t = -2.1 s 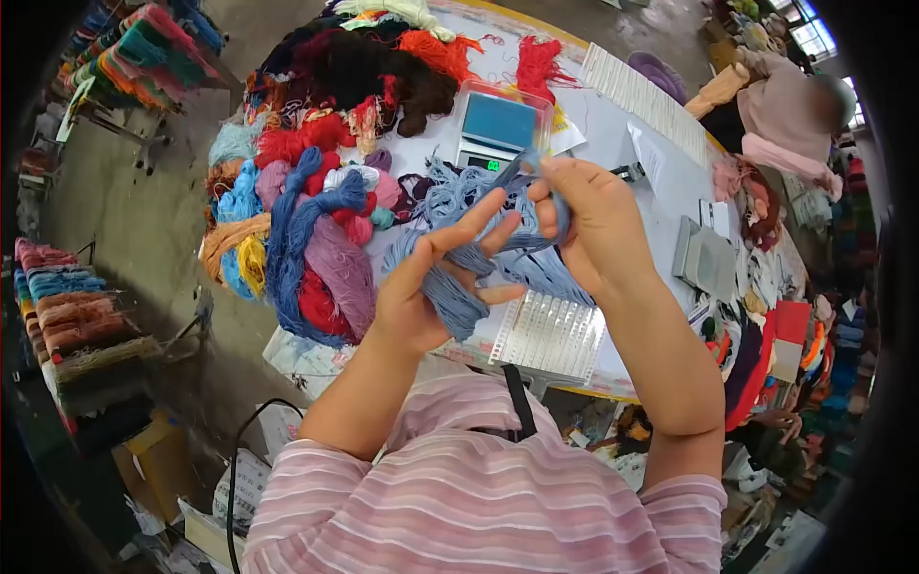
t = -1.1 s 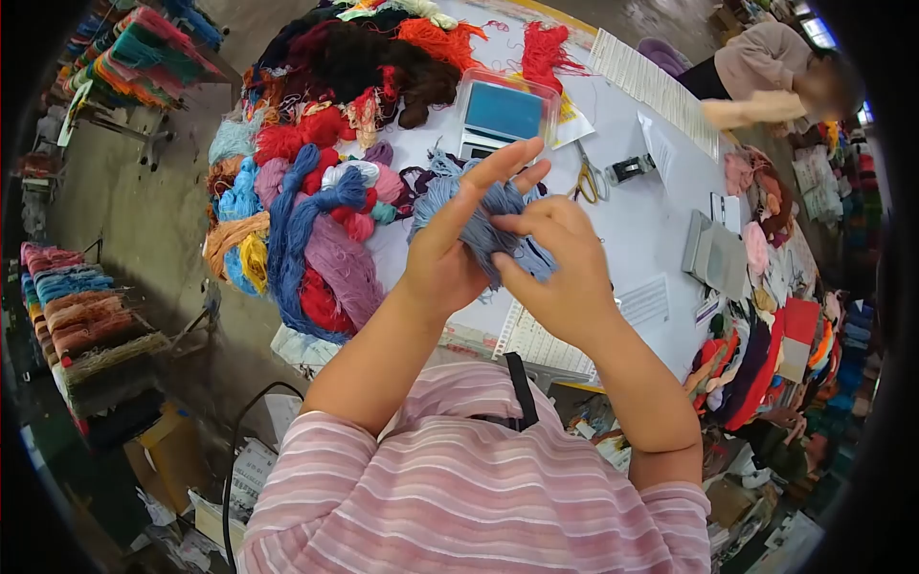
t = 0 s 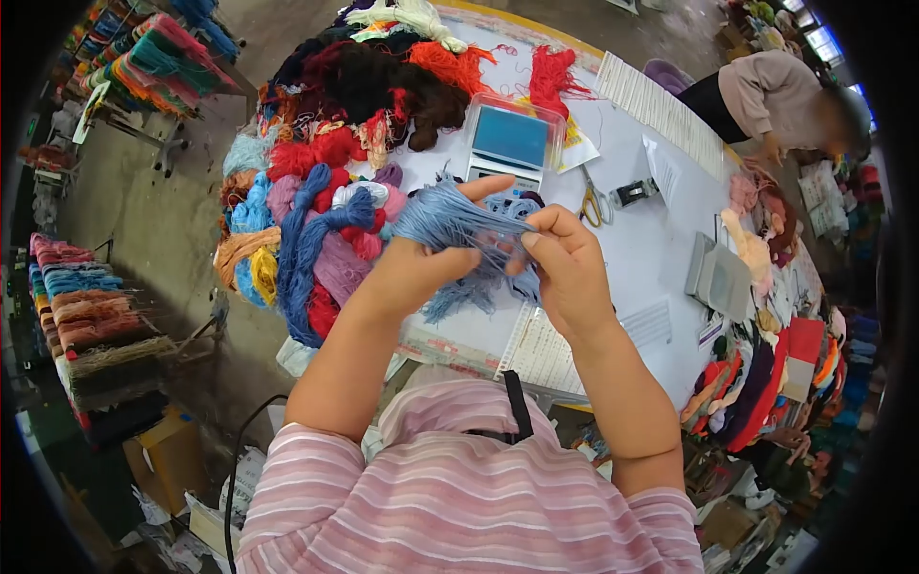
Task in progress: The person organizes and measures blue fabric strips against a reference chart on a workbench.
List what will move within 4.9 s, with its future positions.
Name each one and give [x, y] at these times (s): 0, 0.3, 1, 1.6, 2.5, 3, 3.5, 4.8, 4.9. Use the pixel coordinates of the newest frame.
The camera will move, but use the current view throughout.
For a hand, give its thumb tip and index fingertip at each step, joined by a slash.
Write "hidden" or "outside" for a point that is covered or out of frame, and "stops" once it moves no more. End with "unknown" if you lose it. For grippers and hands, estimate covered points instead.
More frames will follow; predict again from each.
large light blue yarn hank: [448, 222] [448, 217] [459, 244] [472, 227] [511, 222] [517, 222] [463, 268] [567, 277] [579, 285]
left hand: [483, 260]/[501, 181] [496, 246]/[498, 172] [445, 273]/[424, 297] [315, 175]/[339, 162] [554, 238]/[559, 198] [542, 245]/[555, 240] [242, 202]/[246, 229] [616, 327]/[624, 229] [619, 348]/[619, 228]
right hand: [527, 234]/[523, 230] [525, 227]/[518, 225] [633, 180]/[629, 191] [763, 264]/[759, 263] [565, 262]/[556, 264] [595, 250]/[586, 250] [767, 265]/[760, 262] [597, 325]/[604, 304] [628, 325]/[626, 323]

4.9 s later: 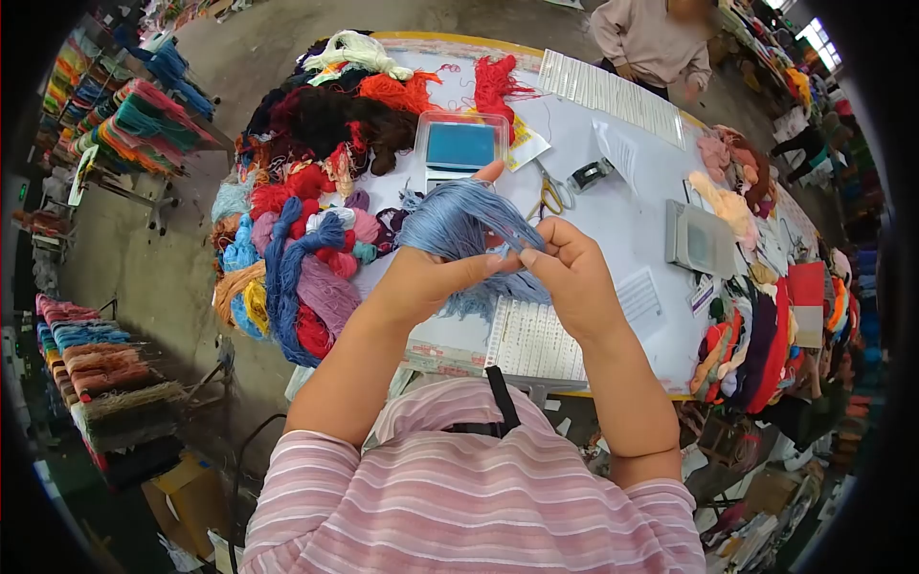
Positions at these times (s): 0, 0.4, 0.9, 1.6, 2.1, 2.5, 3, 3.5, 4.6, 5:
large light blue yarn hank: [459, 222] [478, 238] [468, 309] [491, 303] [466, 302] [475, 292] [493, 294] [475, 296] [451, 284] [465, 280]
left hand: [500, 264]/[490, 170] [531, 277]/[525, 188] [311, 247]/[315, 279] [444, 262]/[443, 272] [523, 329]/[515, 323] [512, 312]/[498, 314] [461, 305]/[440, 303] [392, 241]/[393, 261] [483, 312]/[474, 309] [461, 297]/[445, 295]
right hand: [525, 254]/[523, 252] [549, 271]/[547, 261] [747, 256]/[743, 266] [667, 304]/[660, 309] [538, 335]/[543, 334] [564, 330]/[565, 343] [701, 327]/[689, 310] [690, 310]/[684, 303] [543, 319]/[545, 329] [621, 318]/[608, 320]

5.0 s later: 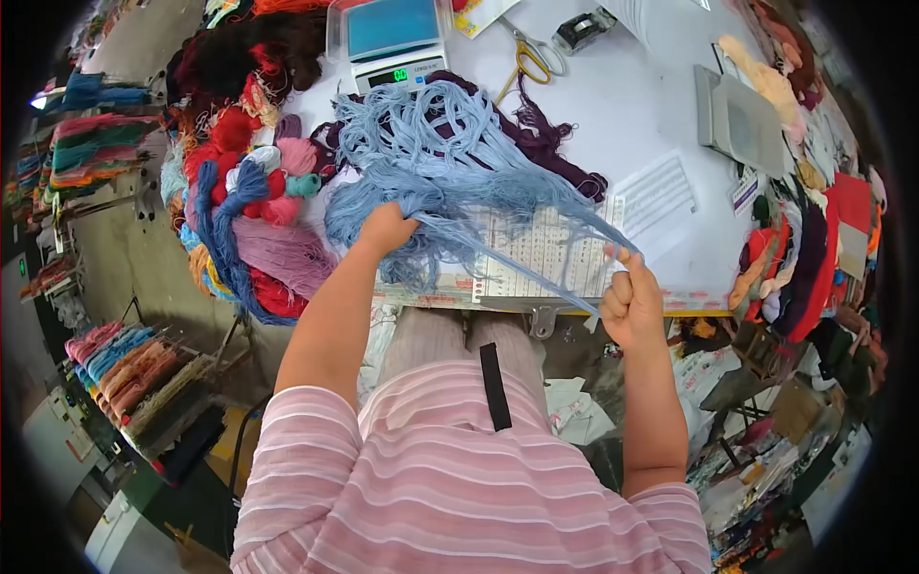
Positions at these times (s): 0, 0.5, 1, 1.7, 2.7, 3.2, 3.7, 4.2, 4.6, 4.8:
large light blue yarn hank: [402, 208] [383, 234] [361, 276] [321, 272] [246, 281] [300, 243] [374, 205] [416, 215] [404, 204] [399, 211]
small light blue yarn bundle: hidden hidden hidden hidden [757, 283] [682, 223] [611, 211] [606, 209] [608, 205] [633, 216]
left hand: [418, 219]/[402, 217] [379, 204]/[378, 206] [369, 246]/[355, 251] [269, 217]/[268, 214] [194, 210]/[197, 207] [248, 218]/[247, 216] [425, 200]/[434, 203] [507, 221]/[496, 224] [478, 206]/[470, 209] [430, 203]/[425, 204]
right hand: [639, 257]/[619, 259] [715, 307]/[686, 290] [824, 329]/[816, 316] unknown

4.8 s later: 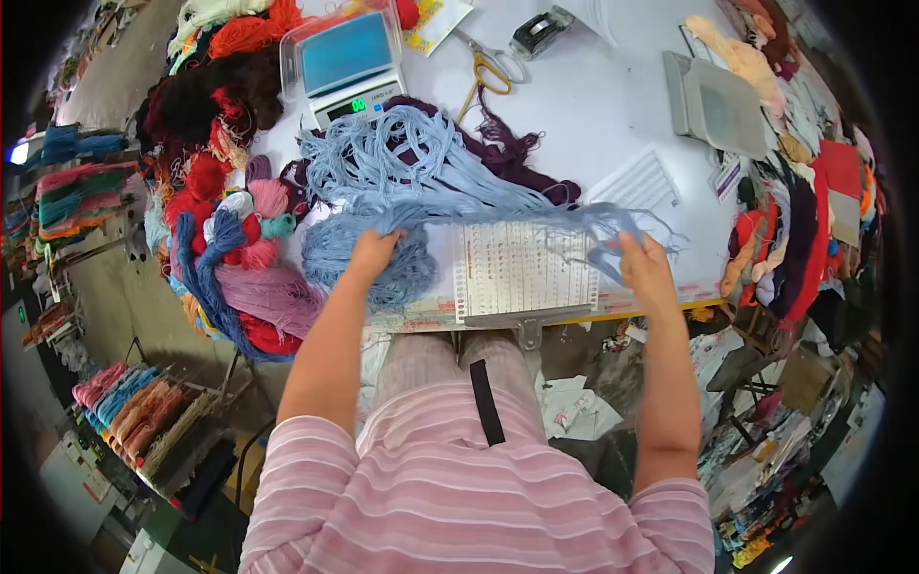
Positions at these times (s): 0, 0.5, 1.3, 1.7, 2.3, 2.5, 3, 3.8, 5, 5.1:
large light blue yarn hank: [366, 251] [276, 279] [213, 304] [238, 263] [243, 230] [242, 228] [224, 233] [134, 399] [176, 379] [185, 380]
small light blue yarn bundle: [603, 230] [783, 306] hidden outside [343, 50] [343, 50] [339, 49] [171, 323] [182, 354] [170, 256]
left hand: [400, 234]/[396, 235] [159, 296]/[166, 302] [166, 305]/[160, 302] [218, 274]/[222, 273] [235, 244]/[240, 247] [238, 237]/[245, 239] [218, 244]/[227, 235] [107, 381]/[96, 318] [167, 381]/[172, 337] [164, 368]/[181, 337]
right hand: [624, 240]/[620, 241] [855, 318]/[845, 328] unknown

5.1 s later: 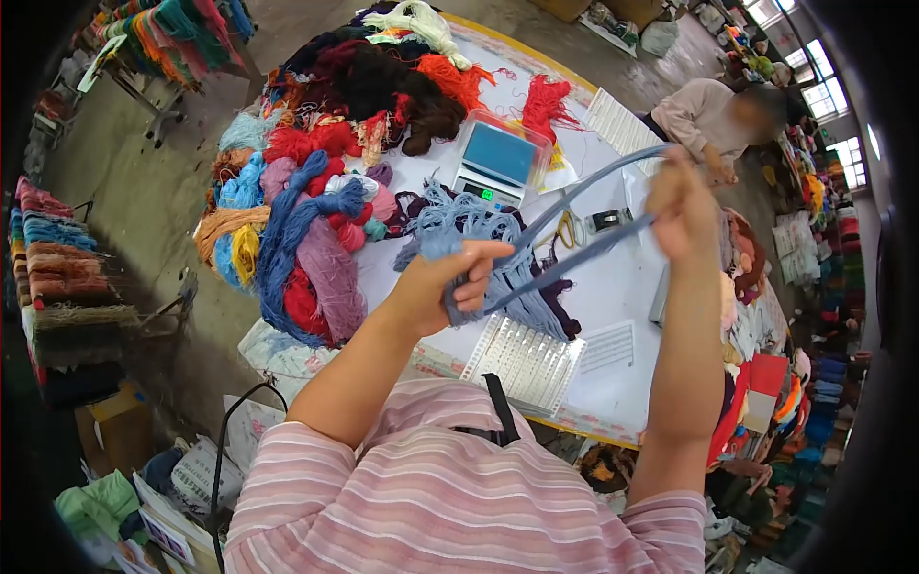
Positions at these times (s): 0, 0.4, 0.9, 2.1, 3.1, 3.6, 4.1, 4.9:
large light blue yarn hank: [457, 273] [469, 280] [474, 267] [471, 252] [469, 241] [480, 248] [396, 260] [398, 265]
small light blue yarn bundle: [574, 222] [550, 219] hidden hidden hidden hidden hidden hidden
thin light blue yarn bundle: hidden hidden hidden hidden hidden hidden [632, 275] [618, 321]
left hand: [469, 253]/[503, 249] [431, 223]/[471, 200] [464, 225]/[516, 213] [512, 278]/[520, 227] [513, 255]/[509, 188] [480, 270]/[508, 273] [209, 204]/[224, 195] [317, 208]/[327, 205]
right hand: [674, 157]/[665, 157] [570, 165]/[543, 175] [502, 289]/[507, 268] [508, 288]/[517, 279] [526, 256]/[521, 257] [577, 222]/[566, 228] [734, 270]/[728, 270] [684, 321]/[679, 328]

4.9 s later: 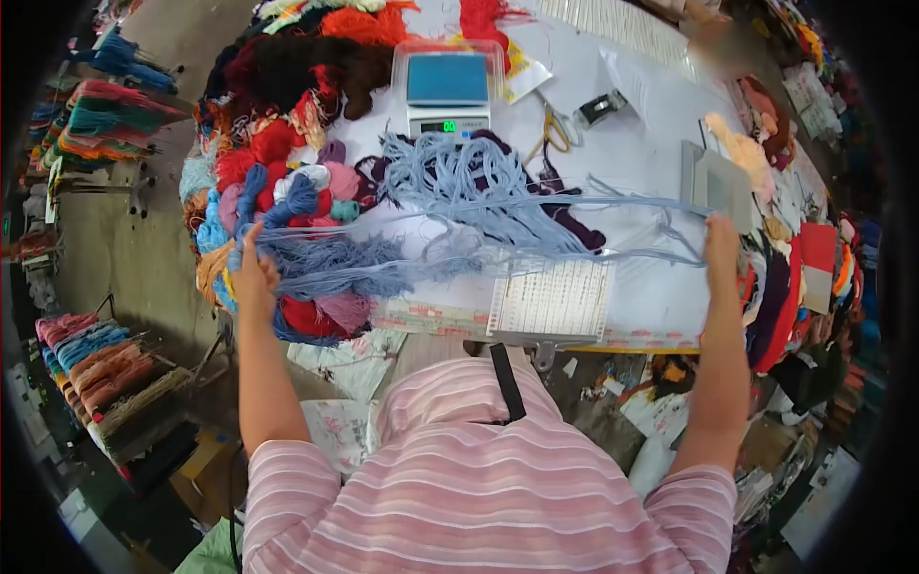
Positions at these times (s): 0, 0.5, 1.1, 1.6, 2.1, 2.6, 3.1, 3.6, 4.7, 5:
large light blue yarn hank: [337, 265] [413, 241] [417, 236] [416, 232] [359, 229] [390, 235] [408, 241] [411, 235] [360, 252] [356, 258]
thin light blue yarn bundle: [639, 230] [564, 235] [559, 230] [583, 238] [670, 281] [592, 245] [571, 252] [589, 244] [730, 271] [796, 231]
left hand: [249, 238]/[261, 227] [497, 233]/[498, 220] [498, 215]/[493, 211] [446, 196]/[445, 205] [273, 204]/[288, 208] [395, 250]/[395, 236] [481, 258]/[478, 236] [459, 250]/[449, 252] [346, 253]/[348, 241] [292, 258]/[292, 257]
right hand: [718, 216]/[713, 225] [521, 229]/[525, 222] [520, 226]/[525, 228] [631, 228]/[627, 230] [762, 278]/[751, 271] [564, 249]/[562, 259] [495, 255]/[496, 254] [633, 240]/[619, 237] [822, 269]/[815, 280] [862, 188]/[859, 207]

